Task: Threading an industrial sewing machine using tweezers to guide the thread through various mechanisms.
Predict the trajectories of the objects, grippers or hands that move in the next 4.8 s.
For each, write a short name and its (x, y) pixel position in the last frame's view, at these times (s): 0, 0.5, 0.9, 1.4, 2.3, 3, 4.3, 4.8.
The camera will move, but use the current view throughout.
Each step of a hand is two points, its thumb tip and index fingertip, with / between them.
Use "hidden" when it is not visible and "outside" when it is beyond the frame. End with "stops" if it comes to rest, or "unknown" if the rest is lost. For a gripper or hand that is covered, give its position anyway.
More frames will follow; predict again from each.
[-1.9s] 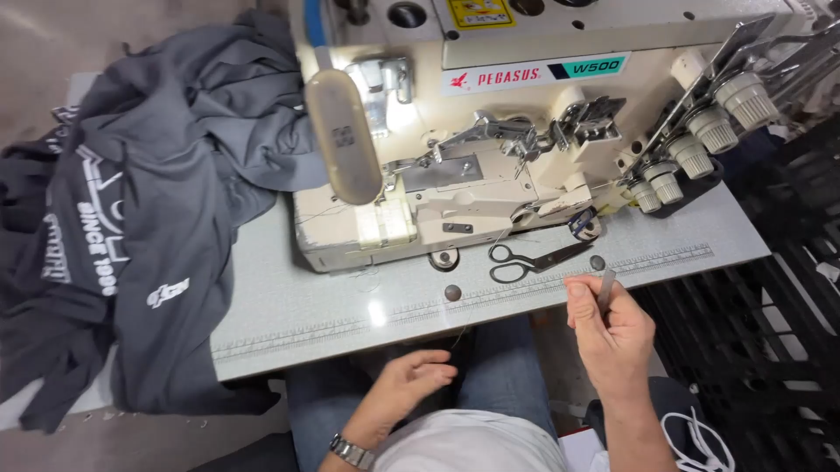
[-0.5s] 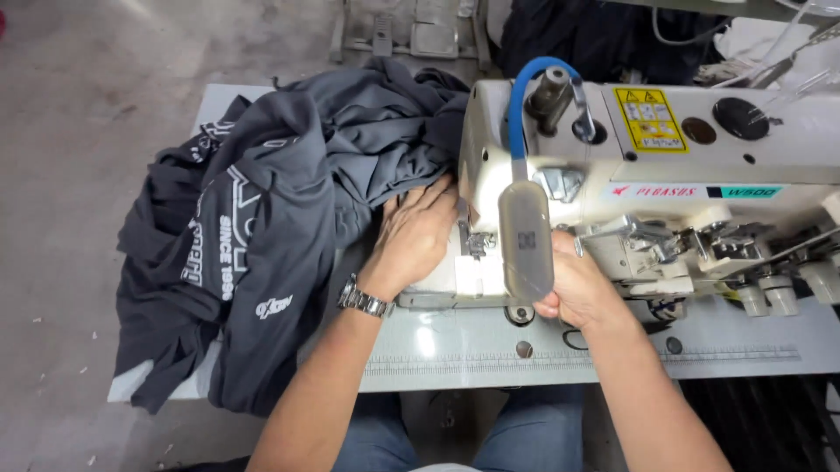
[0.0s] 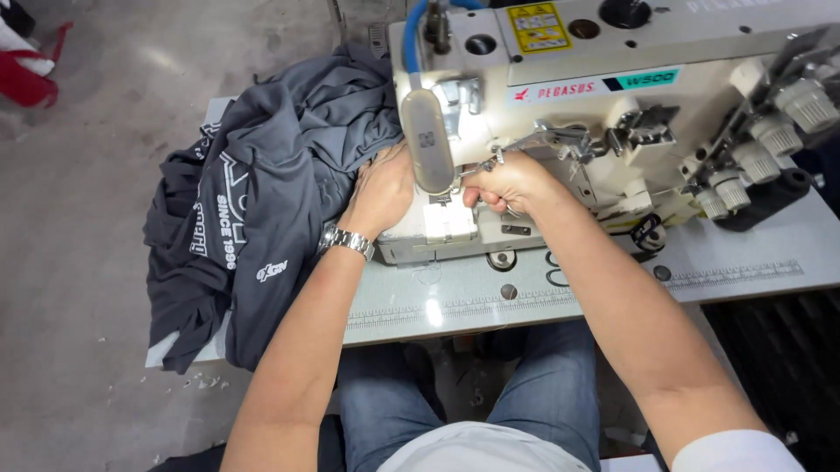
metal tweezers: (513, 211) (515, 215) (530, 210) (552, 204) (501, 198) (511, 246) (467, 277) (476, 285)
left hand: (413, 163)/(425, 142) (405, 157)/(420, 152) (388, 157)/(397, 148) (408, 252)/(396, 240) (399, 259)/(398, 247) (417, 255)/(385, 245) (404, 259)/(406, 249) (406, 257)/(409, 255)
right hand: (461, 183)/(462, 175) (473, 184)/(467, 179) (490, 174)/(499, 178) (544, 216)/(546, 192) (499, 206)/(500, 198) (478, 254)/(475, 246) (434, 273)/(431, 268) (444, 284)/(440, 280)

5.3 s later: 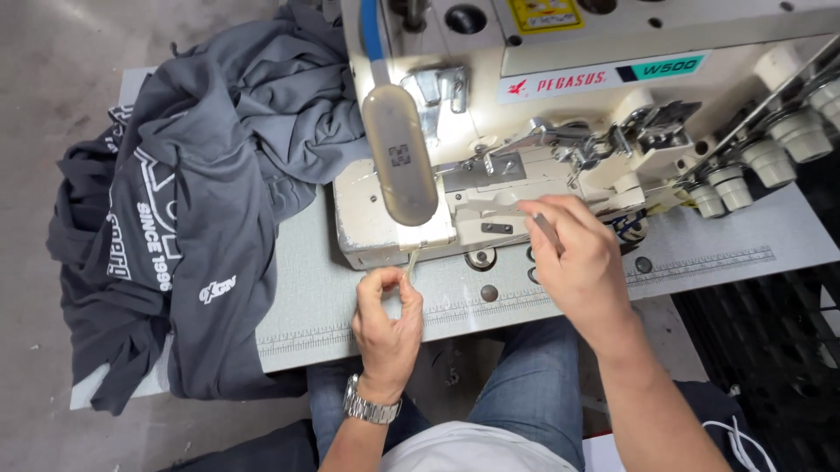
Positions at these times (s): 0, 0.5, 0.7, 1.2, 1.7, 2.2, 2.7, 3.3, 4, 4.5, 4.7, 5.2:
metal tweezers: (547, 233) (487, 186) (468, 181) (590, 186) (543, 173) (516, 173) (497, 169) (503, 173) (532, 223) (527, 301) (606, 276) (648, 259)
cream hinged machine cover with tape: (483, 219) (483, 219) (483, 219) (483, 219) (515, 214) (504, 214) (493, 214) (501, 216) (482, 243) (486, 275) (505, 277) (505, 277)
left hand: (403, 283)/(397, 275) (404, 284)/(396, 267) (406, 279)/(398, 261) (487, 213)/(500, 182) (483, 208)/(486, 190) (490, 200)/(491, 189) (488, 195)/(490, 191) (490, 188)/(491, 195) (517, 328)/(540, 303) (415, 303)/(412, 288) (448, 313)/(443, 292) (468, 217)/(483, 189)
right hand: (532, 223)/(524, 206) (490, 203)/(489, 194) (488, 209)/(475, 204) (593, 201)/(591, 201) (568, 193)/(567, 201) (533, 188)/(522, 191) (519, 190)/(505, 178) (511, 188)/(517, 192) (535, 244)/(527, 214) (546, 302)/(536, 293) (585, 261)/(589, 250) (605, 254)/(597, 257)

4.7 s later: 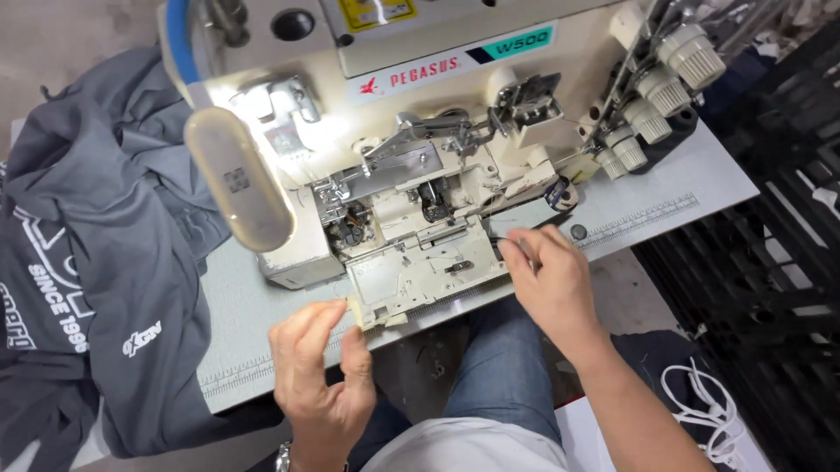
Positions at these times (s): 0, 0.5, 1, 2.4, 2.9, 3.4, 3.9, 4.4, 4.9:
metal tweezers: (528, 257) (559, 235) (421, 165) hidden hidden hidden hidden hidden hidden
shiny metal hinged plate: (394, 172) (394, 172) (382, 180) (392, 174) (391, 174) (405, 175) (417, 165) (410, 159) (399, 164)
left hand: (352, 330)/(340, 311) (378, 223)/(385, 193) (409, 224)/(409, 209) (376, 203)/(360, 193) (372, 199)/(366, 201) (374, 199)/(376, 205) (387, 197)/(394, 205) (379, 185)/(420, 207) (400, 222)/(382, 176)
right hand: (504, 247)/(509, 234) (518, 237)/(513, 241) (421, 177)/(439, 167) (423, 164)/(437, 192) (423, 168)/(441, 178) (441, 167)/(462, 186) (459, 169)/(471, 170) (453, 148)/(461, 166) (466, 148)/(464, 153)

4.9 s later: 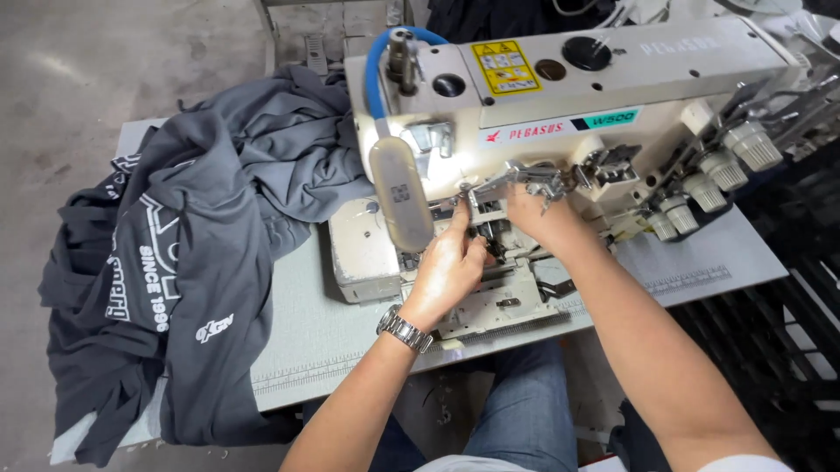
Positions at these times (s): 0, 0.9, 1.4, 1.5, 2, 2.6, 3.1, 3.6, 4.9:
metal tweezers: hidden hidden hidden hidden (563, 268) (612, 290) (674, 297) (672, 310) (691, 356)
blue thread snips: (606, 244) (606, 244) (606, 244) (606, 244) (606, 244) (606, 244) (606, 244) (606, 244) (663, 312)
thin white thread: hidden hidden hidden hidden hidden (576, 287) (614, 289) (612, 291) (554, 272)
left hand: (485, 244)/(466, 204) (470, 246)/(456, 223) (473, 251)/(474, 194) (477, 261)/(483, 196) (476, 309)/(482, 292) (544, 286)/(590, 277) (573, 276)/(579, 284) (567, 297)/(557, 299) (537, 291)/(537, 289)
right hand: (529, 192)/(526, 196) (534, 291)/(517, 268) (535, 286)/(514, 261) (532, 290)/(512, 265) (548, 276)/(557, 273) (575, 288)/(566, 289) (652, 297)/(676, 321) (654, 314)/(647, 300) (686, 324)/(684, 324)

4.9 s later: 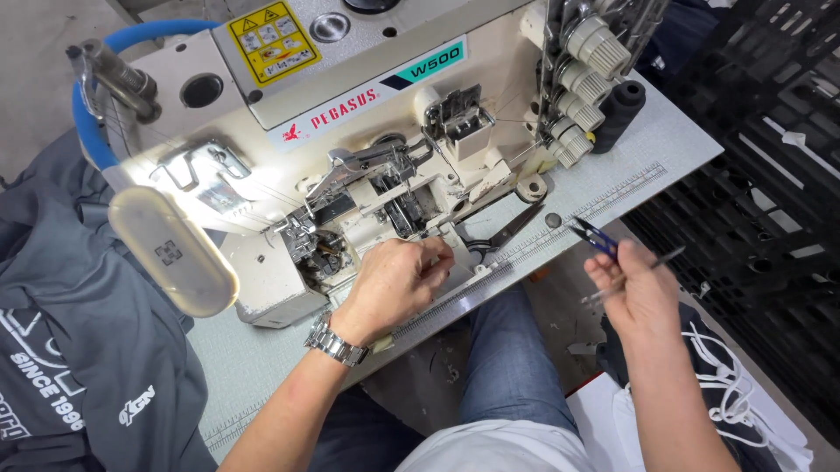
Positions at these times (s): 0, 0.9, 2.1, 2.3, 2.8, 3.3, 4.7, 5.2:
metal tweezers: (633, 277) (520, 334) (604, 228) (610, 201) (551, 245) (474, 302) (457, 257) (461, 246)
blue thread snips: (597, 239) (488, 313) (589, 198) (573, 179) stops
thin white thread: (459, 244) (465, 241) (454, 246) (446, 248) (461, 250) (439, 253) (402, 218) (406, 213)
left hand: (446, 270)/(448, 266) (447, 261)/(455, 254) (447, 259)/(454, 263) (444, 259)/(448, 266) (451, 251)/(455, 257) (440, 247)/(443, 252) (396, 217)/(408, 213) (397, 216)/(409, 209)
right hand: (622, 246)/(619, 245) (496, 290)/(471, 311) (589, 208)/(585, 203) (596, 192)/(604, 185) (498, 299)/(470, 268) (469, 301)/(444, 263) (429, 253)/(432, 233) (432, 240)/(429, 224)

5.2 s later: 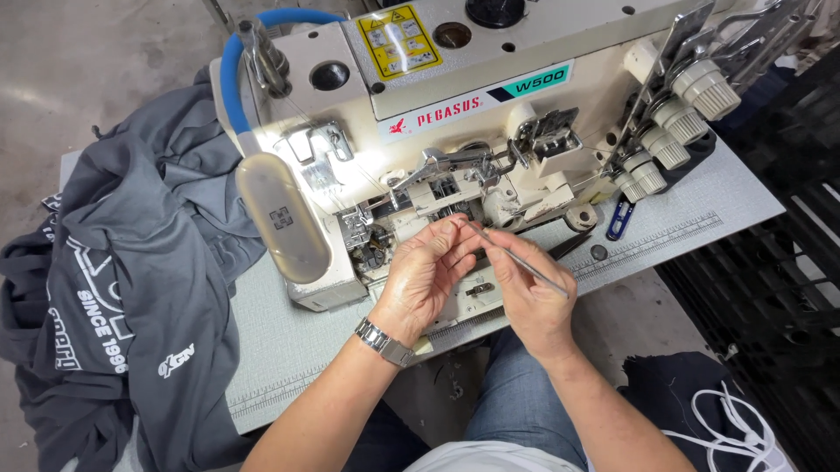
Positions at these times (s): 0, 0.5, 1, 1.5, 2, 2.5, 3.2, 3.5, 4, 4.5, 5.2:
metal tweezers: (520, 261) (517, 211) (510, 201) (505, 202) (508, 203) (500, 210) (536, 274) (577, 269) (541, 282) (512, 293) hidden
thin white thread: (466, 220) (466, 221) (465, 215) (462, 215) (459, 217) (460, 223) (449, 256) (468, 271) (454, 251) (467, 240) (465, 237)
left hand: (454, 222)/(464, 217) (402, 292)/(408, 264) (254, 330)/(258, 315) (264, 331)/(266, 317) (268, 331)/(272, 316) (271, 330)/(275, 316) (447, 313)/(442, 269) (449, 276)/(460, 278) (429, 265)/(442, 261) (437, 254)/(444, 245) (436, 241)/(444, 223)
right hand: (492, 250)/(492, 234) (491, 215)/(490, 206) (486, 210)/(485, 204) (481, 208)/(479, 205) (478, 211)/(478, 200) (474, 215)/(473, 206) (494, 288)/(484, 280) (536, 277)/(526, 271) (478, 250)/(466, 244) (506, 253)/(484, 244) (506, 237)/(476, 205)

